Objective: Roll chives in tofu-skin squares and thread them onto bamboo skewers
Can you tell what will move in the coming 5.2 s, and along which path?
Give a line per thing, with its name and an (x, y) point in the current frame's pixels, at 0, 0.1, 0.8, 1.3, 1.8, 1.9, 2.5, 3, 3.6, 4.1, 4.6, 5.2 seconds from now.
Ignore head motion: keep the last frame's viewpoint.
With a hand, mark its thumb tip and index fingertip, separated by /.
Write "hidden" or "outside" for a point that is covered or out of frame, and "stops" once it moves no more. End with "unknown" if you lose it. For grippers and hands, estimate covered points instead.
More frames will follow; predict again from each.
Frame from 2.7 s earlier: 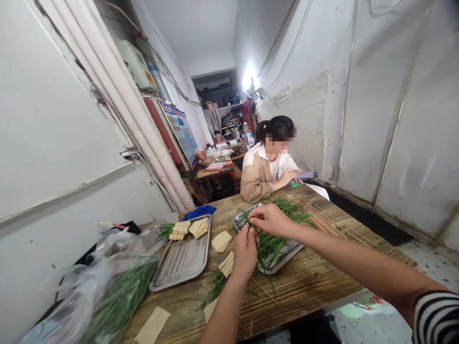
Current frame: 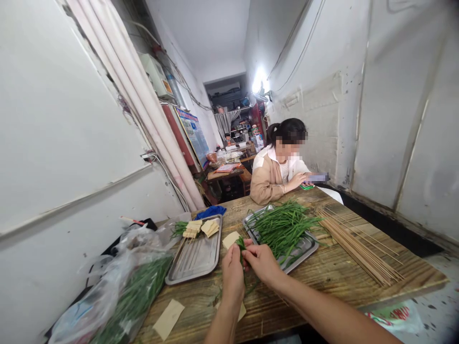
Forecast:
small bunch of green chives: (242, 248) (242, 249) (225, 307) (224, 295) (222, 286) (225, 290) (230, 309) (231, 312) hidden hidden hidden hidden
pale tofu-skin square: (240, 310) (240, 310) (240, 310) (240, 310) (240, 310) (240, 310) (214, 286) (218, 292) (219, 292) (219, 293) (218, 295) (215, 293)
left hand: (240, 241)/(247, 242) (240, 242)/(248, 243) (240, 267)/(235, 284) (230, 318)/(230, 337) (221, 294)/(222, 287) (222, 296)/(224, 290) (224, 319)/(232, 311) (229, 333)/(233, 312) (225, 316)/(229, 312) (226, 323)/(235, 311) (227, 318)/(233, 319) (226, 318)/(233, 317)
right hand: (242, 252)/(244, 265) (242, 253)/(244, 267) (243, 280)/(230, 268) (243, 330)/(234, 320) (231, 288)/(232, 294) (234, 290)/(233, 295) (235, 309)/(238, 310) (240, 322)/(244, 318) (237, 309)/(236, 307) (238, 303)/(238, 306) (238, 296)/(238, 300) (234, 315)/(238, 315)

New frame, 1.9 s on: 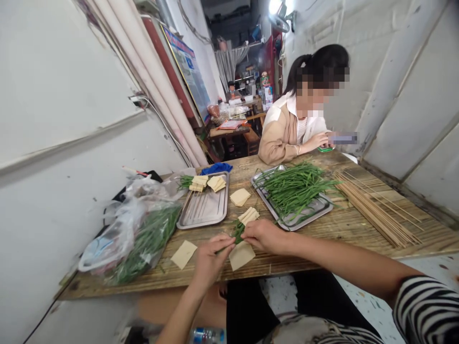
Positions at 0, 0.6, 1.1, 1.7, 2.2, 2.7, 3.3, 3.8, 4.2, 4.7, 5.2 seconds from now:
small bunch of green chives: (237, 239) (241, 253) (241, 255) hidden hidden hidden hidden hidden hidden hidden hidden
pale tofu-skin square: (242, 255) (239, 249) (239, 249) (240, 248) (239, 249) (241, 250) (238, 249) (237, 249) (238, 247) stops
left hand: (235, 244)/(236, 239) (236, 260)/(243, 255) (239, 270)/(243, 255) (236, 258)/(239, 255) (238, 263)/(246, 255) (239, 260)/(243, 261) (237, 260)/(243, 259) (233, 266)/(237, 255) (237, 255)/(241, 254) (236, 254)/(240, 256) (235, 253)/(240, 260)
right hand: (245, 240)/(244, 243) (245, 254)/(247, 254) (250, 263)/(252, 260) (246, 253)/(245, 251) (248, 248)/(247, 251) (247, 244)/(247, 246) (244, 257)/(247, 257) (243, 259)/(249, 259) (242, 254)/(245, 256) (243, 251)/(241, 250) (242, 258)/(243, 258)

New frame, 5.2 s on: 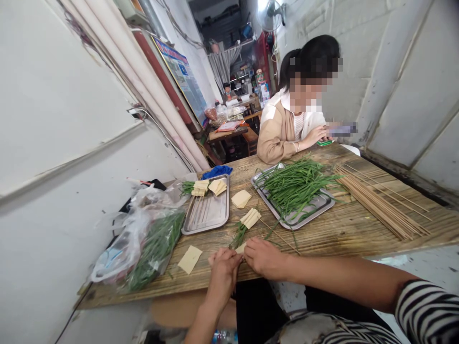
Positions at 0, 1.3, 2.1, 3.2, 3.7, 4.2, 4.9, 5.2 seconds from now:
pale tofu-skin square: (240, 249) (240, 250) (240, 250) (239, 251) (240, 247) (238, 250) (241, 222) (242, 222)
bamboo skewer pair with tofu-chive rolls: (251, 219) (251, 219) (251, 219) (251, 219) (251, 219) (251, 220) (255, 233) (255, 234)
left hand: (239, 255)/(244, 262) (241, 253)/(241, 262) (238, 255)/(242, 257) (237, 254)/(243, 253) (238, 251)/(242, 247) (231, 259)/(235, 254) (239, 226)/(240, 223) (240, 227)/(242, 223)
right hand: (246, 261)/(248, 261) (245, 258)/(248, 258) (246, 253)/(251, 254) (244, 250)/(248, 249) (245, 243)/(249, 243) (267, 227)/(267, 228) (277, 240)/(274, 241) (278, 241)/(276, 243)

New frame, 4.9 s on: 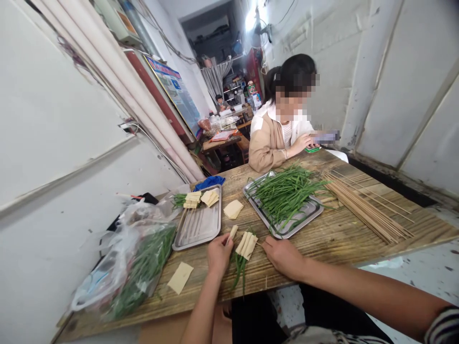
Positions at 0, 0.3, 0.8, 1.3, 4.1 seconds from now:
left hand: (231, 238)/(233, 234) (231, 239)/(235, 235) (231, 239)/(235, 236) (232, 239)/(236, 237) (237, 250)/(231, 241)

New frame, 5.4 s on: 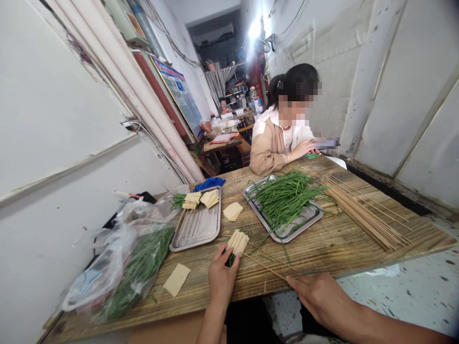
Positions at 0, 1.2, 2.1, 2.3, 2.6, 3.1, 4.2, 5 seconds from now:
right hand: (300, 292)/(284, 282) (290, 287)/(271, 271) (290, 279)/(278, 278) (287, 280)/(277, 278) (284, 277)/(277, 279) (279, 275)/(273, 277) (267, 268)/(263, 270) (270, 269)/(255, 256)

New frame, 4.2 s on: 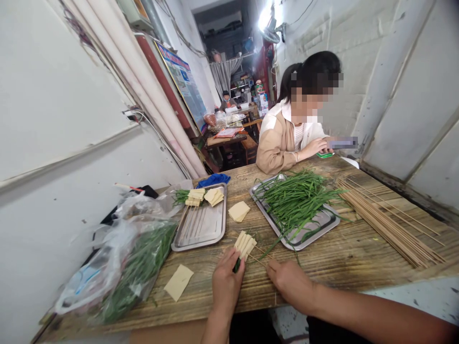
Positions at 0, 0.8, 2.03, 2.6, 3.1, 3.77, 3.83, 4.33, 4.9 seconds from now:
left hand: (241, 259)/(242, 252) (242, 260)/(242, 253) (245, 262)/(239, 251) (245, 261)/(240, 252) (246, 261)/(240, 252) (244, 261)/(243, 254) (244, 261)/(242, 254) (241, 261)/(230, 243) (206, 280)/(193, 264)
right hand: (277, 277)/(272, 278) (280, 278)/(263, 262) (286, 272)/(266, 259) (289, 263)/(268, 256) (289, 262)/(271, 257) (286, 269)/(272, 262) (284, 269)/(271, 261) (275, 261)/(271, 250) (277, 263)/(278, 269)

